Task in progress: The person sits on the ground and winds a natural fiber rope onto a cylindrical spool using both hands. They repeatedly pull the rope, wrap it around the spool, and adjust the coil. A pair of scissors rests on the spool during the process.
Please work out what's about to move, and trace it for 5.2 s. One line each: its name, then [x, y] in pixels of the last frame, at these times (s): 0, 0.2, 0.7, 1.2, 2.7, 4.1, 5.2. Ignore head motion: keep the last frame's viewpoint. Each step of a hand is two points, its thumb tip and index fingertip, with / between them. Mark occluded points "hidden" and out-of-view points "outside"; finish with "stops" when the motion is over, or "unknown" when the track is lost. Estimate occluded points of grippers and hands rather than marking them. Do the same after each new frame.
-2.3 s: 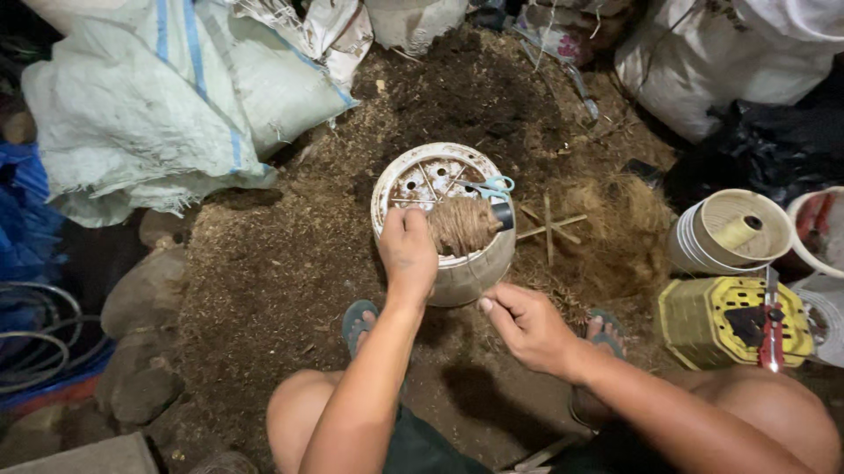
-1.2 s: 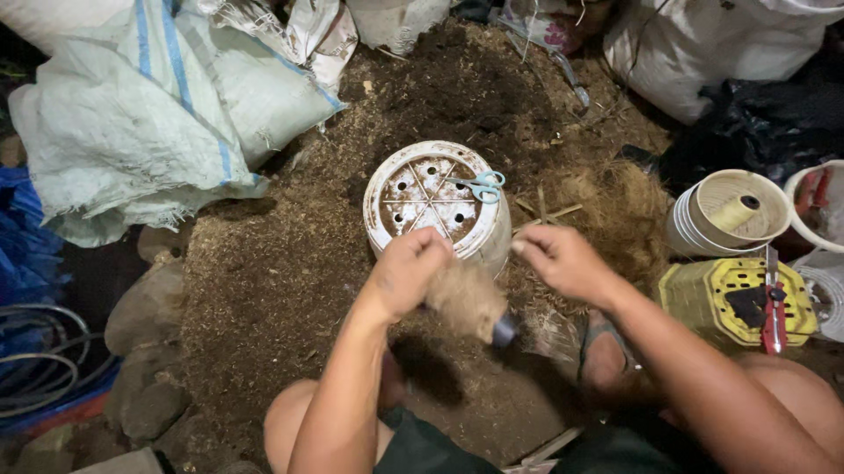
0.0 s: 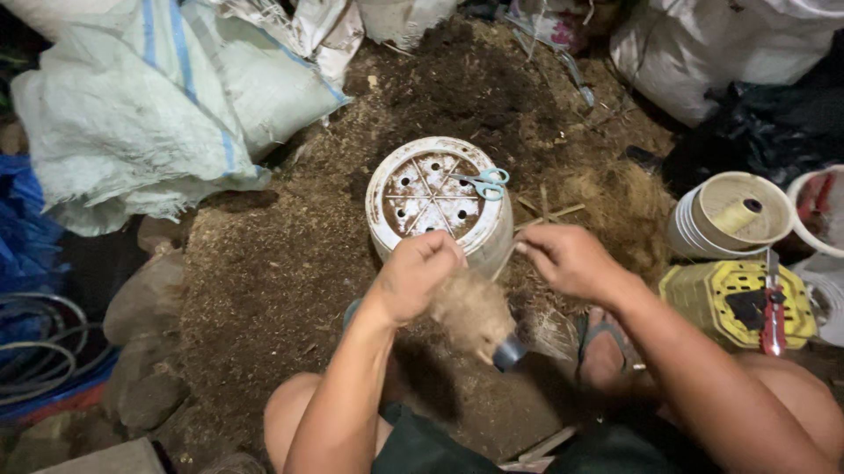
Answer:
spool of brown twine: [475, 317] [469, 283] [435, 216] [481, 261] [308, 201] [450, 222] [437, 232]
left hand: [450, 250]/[456, 262] [444, 239]/[437, 243] [385, 205]/[396, 207] [449, 221]/[483, 233] [335, 197]/[304, 189] [469, 243]/[434, 213] [509, 262]/[516, 225]
right hand: [518, 250]/[516, 247] [513, 261]/[514, 258] [499, 276]/[490, 286] [518, 281]/[504, 234] [567, 242]/[556, 238] [529, 287]/[538, 284] [509, 250]/[518, 248]

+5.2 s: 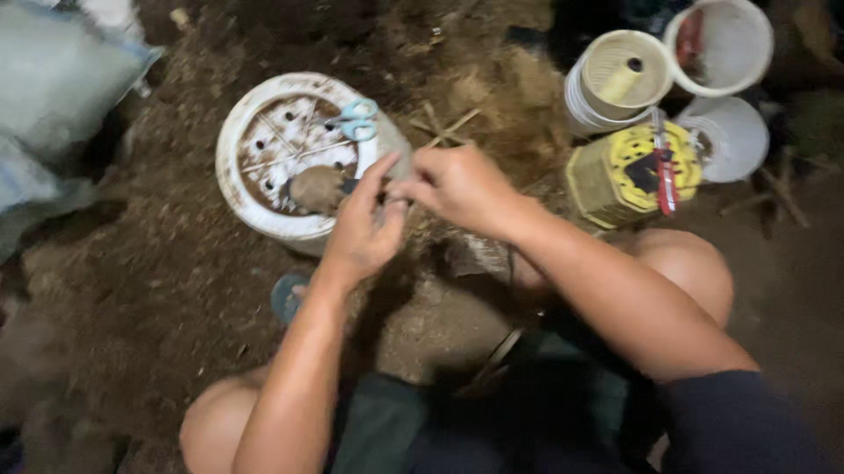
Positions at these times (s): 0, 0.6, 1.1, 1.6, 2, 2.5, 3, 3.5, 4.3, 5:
loose length of brown twine: hidden hidden hidden [376, 163] [437, 108] [415, 150] [381, 185] [383, 188] [379, 173] [371, 186]
left hand: [401, 204]/[398, 157] [312, 162]/[309, 141] [300, 156]/[305, 153] [365, 164]/[346, 131] [362, 181]/[363, 182] [328, 182]/[326, 167] [371, 180]/[376, 164] [368, 187]/[370, 163] [366, 173]/[375, 176] [346, 175]/[352, 165]
right hand: [394, 193]/[406, 186] [465, 204]/[460, 200] [419, 235]/[418, 225] [393, 180]/[393, 183] [511, 54]/[510, 61] [553, 80]/[546, 84] [392, 196]/[381, 181] [394, 189]/[389, 191] [384, 181]/[376, 166] [389, 195]/[381, 182]

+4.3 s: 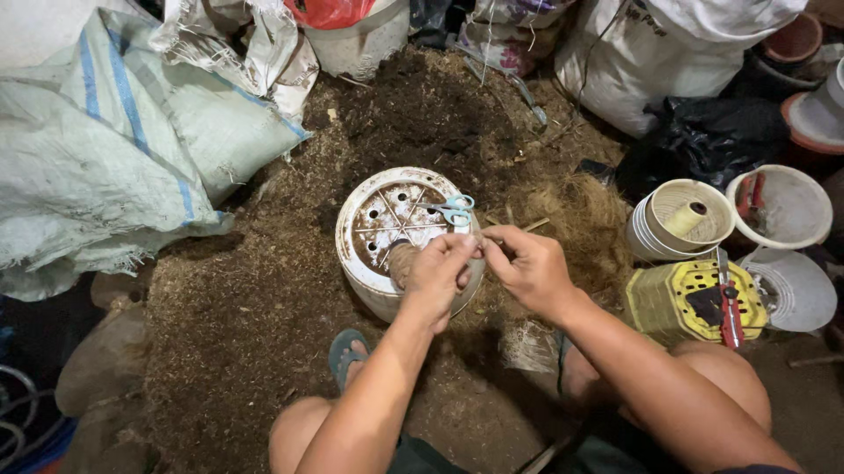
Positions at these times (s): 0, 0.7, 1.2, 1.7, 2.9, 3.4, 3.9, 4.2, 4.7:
light blue scissors: [452, 209] [452, 209] [452, 209] [452, 209] [506, 277] [505, 234] [487, 229] [475, 226] [454, 221]
loose length of brown twine: [479, 241] [467, 251] [487, 237] [451, 239] [473, 262] [464, 267] [443, 251] [444, 247] [467, 237]
left hand: [466, 240]/[470, 244] [447, 241]/[452, 234] [485, 253]/[483, 240] [447, 238]/[451, 239] [461, 236]/[462, 235] [451, 237]/[453, 235] [441, 244]/[442, 222] [440, 234]/[434, 211] [438, 230]/[440, 221]
right hand: [485, 246]/[480, 235] [484, 258]/[480, 247] [491, 230]/[488, 234] [478, 197]/[472, 190] [494, 284]/[486, 259] [500, 250]/[495, 227] [452, 239]/[449, 228] [462, 254]/[446, 229] [480, 232]/[472, 236]

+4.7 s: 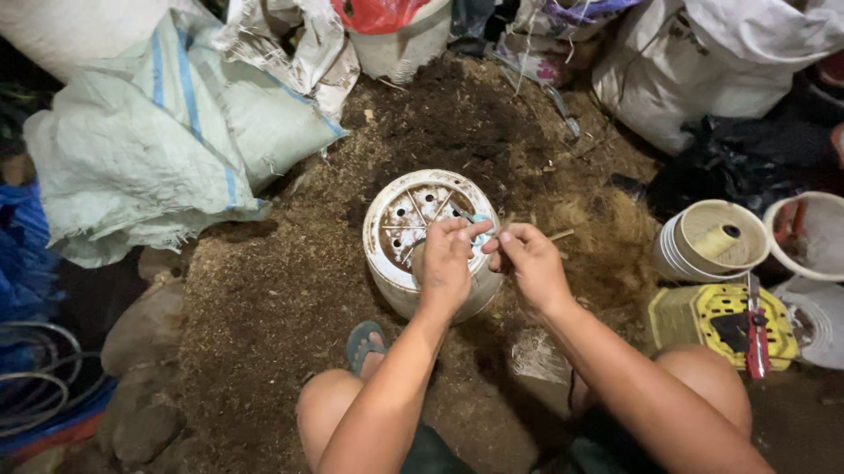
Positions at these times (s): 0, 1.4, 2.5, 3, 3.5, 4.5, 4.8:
loose length of brown twine: [491, 237] [484, 240] [488, 257] [493, 235] [475, 228] [491, 239] [477, 251]
left hand: [463, 227]/[466, 219] [479, 239]/[482, 235] [486, 253]/[484, 244] [485, 243]/[484, 240] [440, 219]/[452, 226] [473, 243]/[476, 243] [470, 247]/[474, 249]
right hand: [504, 233]/[496, 237] [480, 251]/[478, 247] [496, 255]/[491, 251] [498, 233]/[500, 229] [486, 225]/[491, 227] [504, 210]/[501, 221] [480, 244]/[475, 245]

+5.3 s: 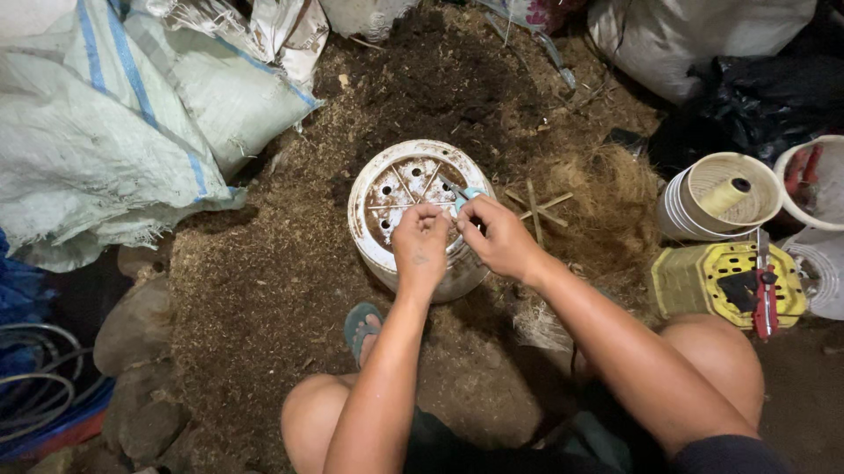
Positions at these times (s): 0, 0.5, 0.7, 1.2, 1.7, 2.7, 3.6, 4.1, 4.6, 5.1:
loose length of brown twine: [454, 222] [462, 225] [462, 229] [461, 229] [463, 226] [470, 222] [481, 214] [480, 221] [469, 230] [465, 243]
left hand: [445, 213]/[442, 212] [453, 224]/[456, 223] [452, 223]/[454, 225] [451, 220]/[463, 225] [454, 222]/[465, 227] [462, 224]/[462, 221] [475, 227]/[473, 220] [469, 233]/[473, 223] [449, 225]/[442, 226] [448, 224]/[461, 227]
right hand: [462, 225]/[465, 222] [468, 221]/[468, 218] [467, 223]/[468, 220] [466, 226]/[465, 222] [466, 222]/[467, 225] [475, 216]/[475, 214] [492, 199]/[490, 200] [497, 198]/[497, 200] [478, 234]/[479, 232] [468, 243]/[465, 248]

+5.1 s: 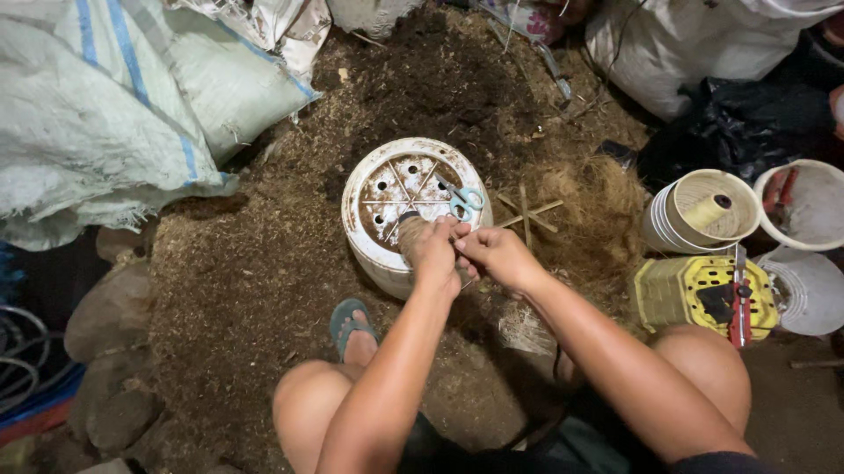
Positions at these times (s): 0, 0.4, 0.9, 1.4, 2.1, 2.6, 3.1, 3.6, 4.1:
loose length of brown twine: [458, 242] [457, 255] [452, 259] [463, 253] [461, 256] [484, 233] [482, 223] [480, 224] [487, 222]
left hand: [441, 223]/[453, 226] [438, 219]/[445, 222] [433, 220]/[440, 224] [423, 215]/[428, 218] [428, 218]/[430, 220] [483, 240]/[480, 230] [470, 230]/[472, 221] [481, 233]/[478, 212] [488, 230]/[485, 231]
right hand: [460, 242]/[457, 248] [457, 257]/[466, 267] [456, 262]/[460, 276] [470, 255]/[469, 264] [461, 268]/[466, 275] [486, 250]/[496, 252] [486, 215]/[479, 225] [485, 219]/[483, 220] [490, 217]/[490, 223]

